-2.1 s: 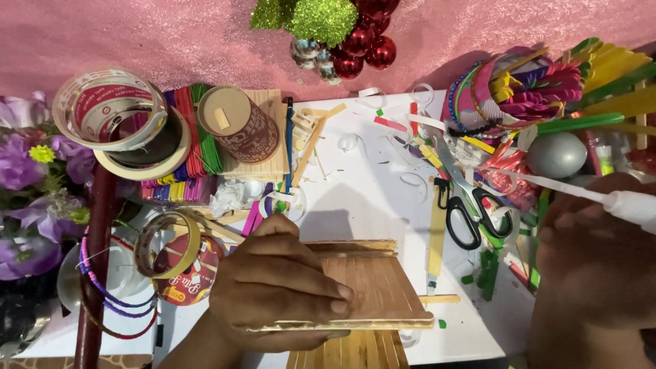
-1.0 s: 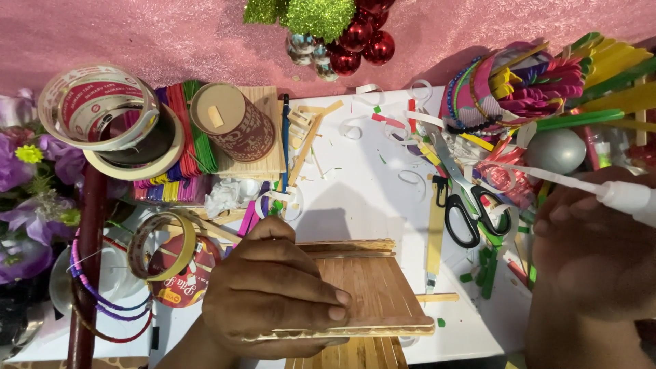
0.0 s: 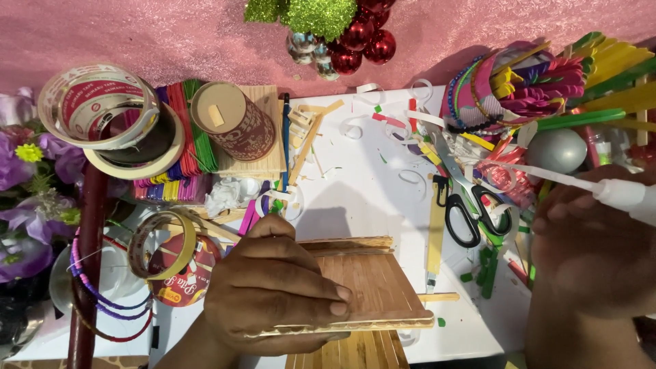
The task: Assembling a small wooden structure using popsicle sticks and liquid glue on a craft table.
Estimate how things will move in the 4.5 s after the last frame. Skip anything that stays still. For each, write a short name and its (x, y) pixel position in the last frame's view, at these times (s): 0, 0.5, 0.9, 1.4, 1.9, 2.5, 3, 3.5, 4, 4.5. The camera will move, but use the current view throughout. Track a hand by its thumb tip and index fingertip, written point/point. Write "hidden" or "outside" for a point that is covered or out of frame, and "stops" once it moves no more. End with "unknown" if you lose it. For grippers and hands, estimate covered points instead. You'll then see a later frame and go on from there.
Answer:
wooden popsicle-stick structure: (354, 296) (354, 296) (354, 295) (354, 297) (354, 294) (355, 292) (353, 291) (361, 263) (368, 256) (363, 259)
white glue bottle with long nozzle: (629, 197) (631, 198) (631, 198) (629, 197) (630, 198) (628, 198) (627, 200) (630, 198) (629, 195) (605, 210)
left hand: (340, 324)/(342, 309) (341, 326)/(344, 312) (343, 327)/(345, 310) (339, 326)/(344, 311) (331, 312)/(349, 307) (346, 317)/(348, 304) (342, 320)/(347, 304) (344, 221)/(338, 206) (332, 244)/(321, 188) (307, 231)/(297, 219)
right hand: outside/(592, 194) (653, 237)/(585, 206) outside/(585, 201) outside/(591, 197) outside/(587, 198) outside/(580, 206) (646, 252)/(581, 206) outside/(594, 198) outside/(581, 206) (636, 237)/(574, 195)

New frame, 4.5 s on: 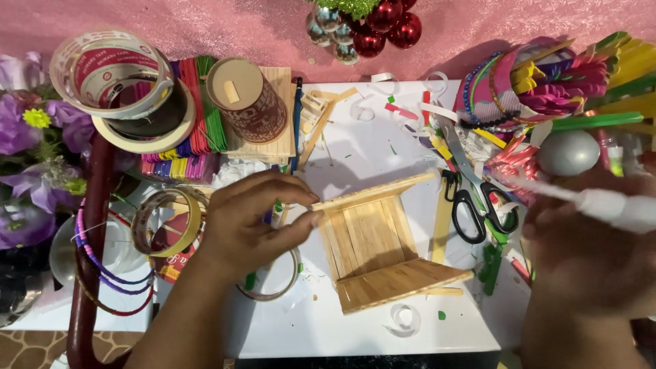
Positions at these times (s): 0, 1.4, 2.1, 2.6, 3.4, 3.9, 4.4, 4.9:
wooden popsicle-stick structure: (376, 244) (389, 248) (388, 238) (408, 251) (404, 206) (390, 197) (388, 197) (385, 199)
white glue bottle with long nozzle: (622, 209) (633, 208) outside outside outside (617, 244) (570, 284) (544, 297)
left hand: (321, 213)/(312, 201) (338, 237)/(337, 201) (327, 236)/(327, 177) (346, 226)/(383, 218) (375, 230)/(378, 242) (383, 247)/(387, 254) (393, 255)/(383, 259) (387, 257)/(380, 260)
right hand: (653, 237)/(591, 193) outside/(622, 178) outside outside/(596, 211) outside/(612, 213) unknown

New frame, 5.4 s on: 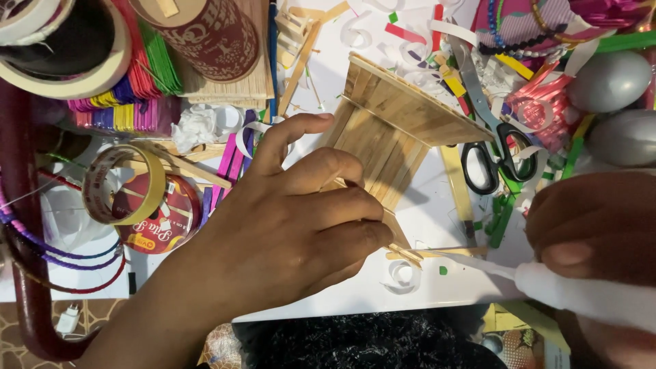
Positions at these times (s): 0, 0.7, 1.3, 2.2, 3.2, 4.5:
white glue bottle with long nozzle: (592, 297) (602, 326) (600, 326) (607, 330) (601, 328) (597, 323)
right hand: (558, 307)/(521, 274) (548, 315)/(560, 296) (548, 313)/(551, 280) (559, 326)/(555, 292) (534, 311)/(577, 303) (561, 328)/(538, 275)

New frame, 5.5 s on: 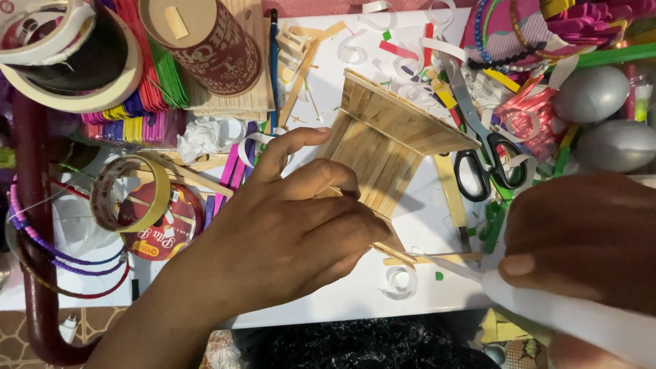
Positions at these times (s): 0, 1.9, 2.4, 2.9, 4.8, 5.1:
white glue bottle with long nozzle: (569, 316) (638, 100) (471, 66) (421, 81) hidden hidden
plain wooden popsicle stick: (435, 258) (435, 258) (435, 258) (435, 258) (420, 264) (462, 319)
left hand: (364, 221)/(384, 233) (433, 365)/(446, 344) unknown
right hand: (540, 339)/(509, 267) (621, 106)/(645, 76) (484, 48)/(507, 60) (408, 107)/(410, 83) (450, 269)/(439, 252) (485, 339)/(482, 321)

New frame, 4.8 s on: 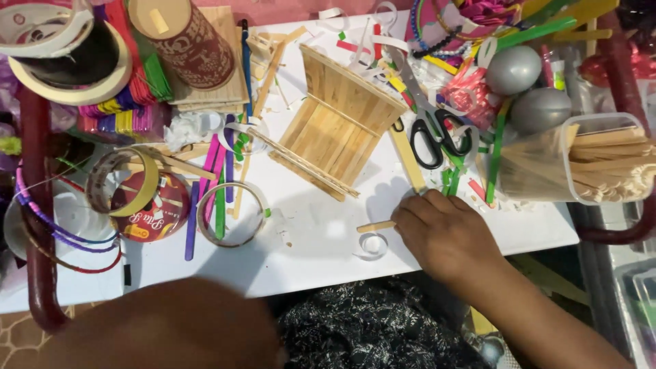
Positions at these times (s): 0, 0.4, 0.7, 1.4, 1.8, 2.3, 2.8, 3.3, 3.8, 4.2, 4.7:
plain wooden popsicle stick: (381, 225) (405, 249) (438, 227) (536, 155) (563, 130) (525, 132) (524, 133) (505, 153) (496, 155) (495, 151) (513, 166)
plain wooden popsicle stick: hidden hidden hidden hidden hidden hidden hidden hidden hidden (631, 160) (534, 156)
left hand: outside (420, 279)/(429, 211) (475, 230)/(502, 234) (558, 133)/(573, 120) (583, 96)/(610, 79) (546, 95)/(569, 89) (543, 105)/(557, 99) (523, 132)/(540, 125) (510, 134)/(531, 124) (511, 134)/(532, 128) (528, 145)/(549, 152)
right hand: (406, 224)/(395, 211) (427, 263)/(424, 249) (588, 209)/(577, 182) unknown

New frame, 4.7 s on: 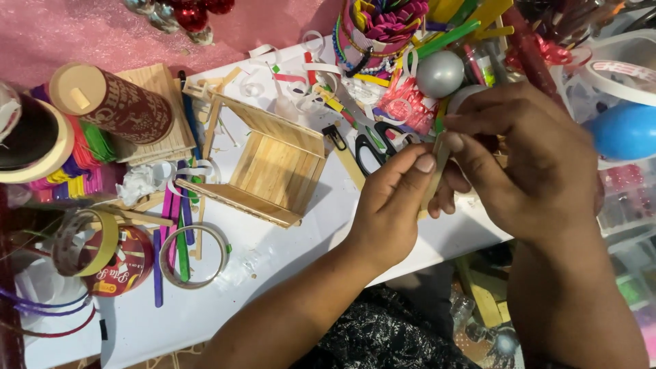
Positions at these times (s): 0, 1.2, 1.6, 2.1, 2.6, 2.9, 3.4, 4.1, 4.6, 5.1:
plain wooden popsicle stick: (432, 176) (386, 187) (379, 209) (415, 248) (321, 205) (260, 179) (259, 170) (277, 167) (288, 93) (277, 102)
left hand: (428, 159)/(458, 160) (385, 207)/(405, 188) (373, 223)/(385, 205) (398, 264)/(412, 240) (276, 237)/(271, 218) (200, 194)/(190, 182) (219, 174)/(207, 163) (237, 227)/(221, 227) (281, 242)/(203, 193) (289, 245)/(202, 171)
right hand: (454, 132)/(458, 125) (391, 203)/(393, 183) (387, 216)/(382, 204) (414, 259)/(407, 240) (403, 189)/(415, 167) (328, 188)/(326, 164) (305, 182)/(313, 176) (325, 179)/(326, 172) (340, 128)/(348, 121) (330, 137)/(336, 131)

